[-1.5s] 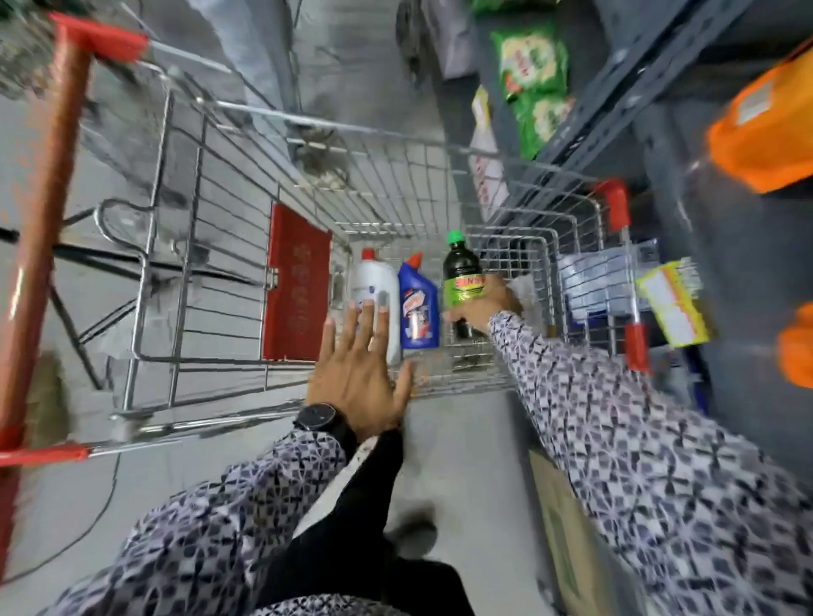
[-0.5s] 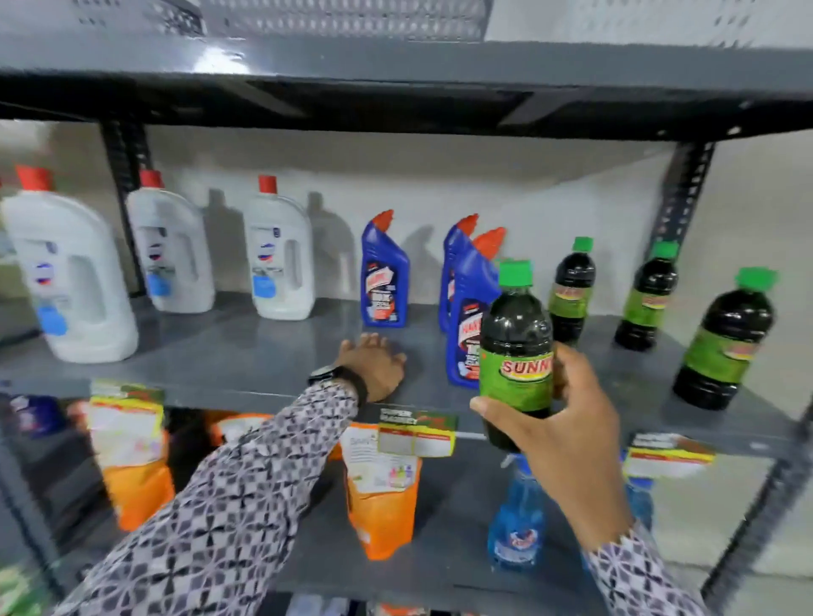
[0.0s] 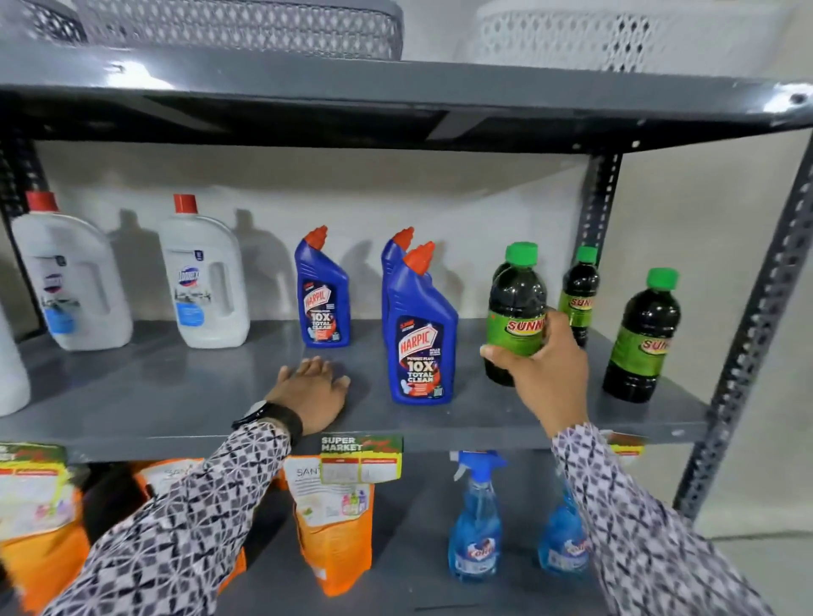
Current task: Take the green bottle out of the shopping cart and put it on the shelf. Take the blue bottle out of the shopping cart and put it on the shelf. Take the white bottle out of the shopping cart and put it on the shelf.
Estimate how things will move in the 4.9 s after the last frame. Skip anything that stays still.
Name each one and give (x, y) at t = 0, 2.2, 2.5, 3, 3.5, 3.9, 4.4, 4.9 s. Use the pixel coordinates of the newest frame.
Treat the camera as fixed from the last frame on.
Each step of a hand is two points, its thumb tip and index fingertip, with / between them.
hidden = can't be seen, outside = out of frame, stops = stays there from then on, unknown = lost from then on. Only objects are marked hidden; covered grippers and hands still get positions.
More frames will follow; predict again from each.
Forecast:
dark Sunny bottle with green cap and label: (516, 318) hidden hidden hidden (529, 335) stops
blue Harpic bottle with red cap: hidden outside outside outside (253, 491) (295, 320) (301, 319) (310, 318)
left hand: (344, 377)/(329, 358) outside outside outside outside/(148, 492) (258, 354)/(258, 311) (254, 354)/(241, 315) outside
right hand: (483, 351)/(527, 318) outside outside outside outside/(280, 522) (288, 363)/(308, 340) (296, 359)/(323, 321) outside

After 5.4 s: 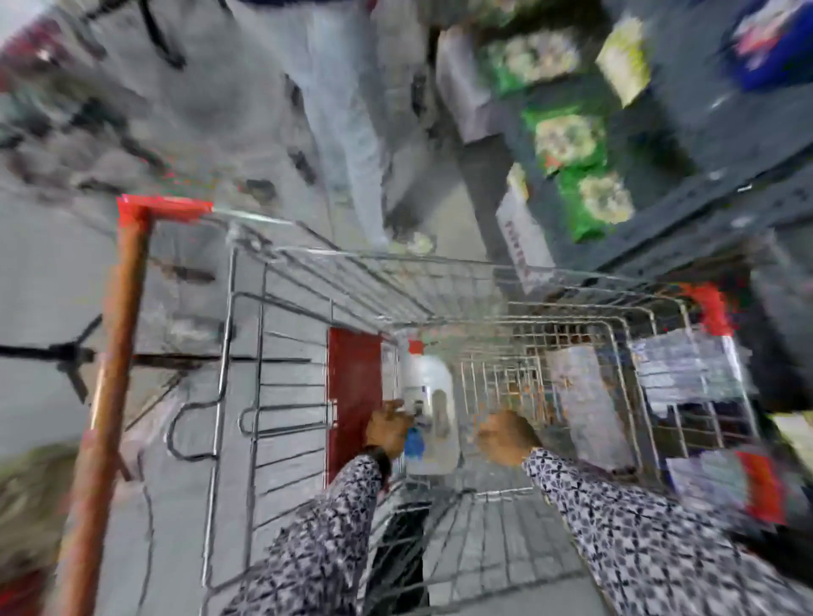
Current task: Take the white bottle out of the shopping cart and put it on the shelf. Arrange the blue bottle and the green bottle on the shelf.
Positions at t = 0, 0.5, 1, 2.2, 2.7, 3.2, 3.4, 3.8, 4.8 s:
white Domex bottle with red cap: (431, 409) (427, 407) (661, 505) hidden hidden hidden hidden hidden hidden
left hand: (404, 423)/(399, 412) (415, 429)/(418, 424) (621, 482)/(638, 504) unknown
right hand: (475, 439)/(466, 456) (443, 415)/(451, 422) (724, 565)/(716, 585) unknown

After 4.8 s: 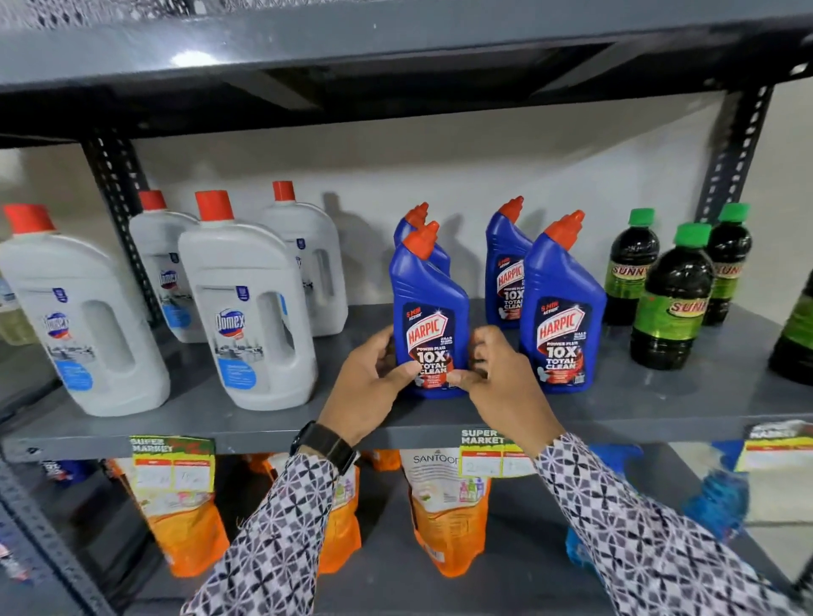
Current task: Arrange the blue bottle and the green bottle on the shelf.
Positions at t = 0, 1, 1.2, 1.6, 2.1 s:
dark Sunny bottle with green cap and label: (672, 300) (672, 300) (650, 302) (673, 313) (671, 317)
left hand: (416, 365)/(411, 328) (684, 367)/(648, 326) (691, 319)/(634, 290) (706, 349)/(711, 308) (705, 354)/(686, 303)
right hand: (449, 374)/(464, 340) (700, 363)/(726, 313) (674, 366)/(684, 309) (719, 372)/(725, 325) (720, 377)/(722, 326)

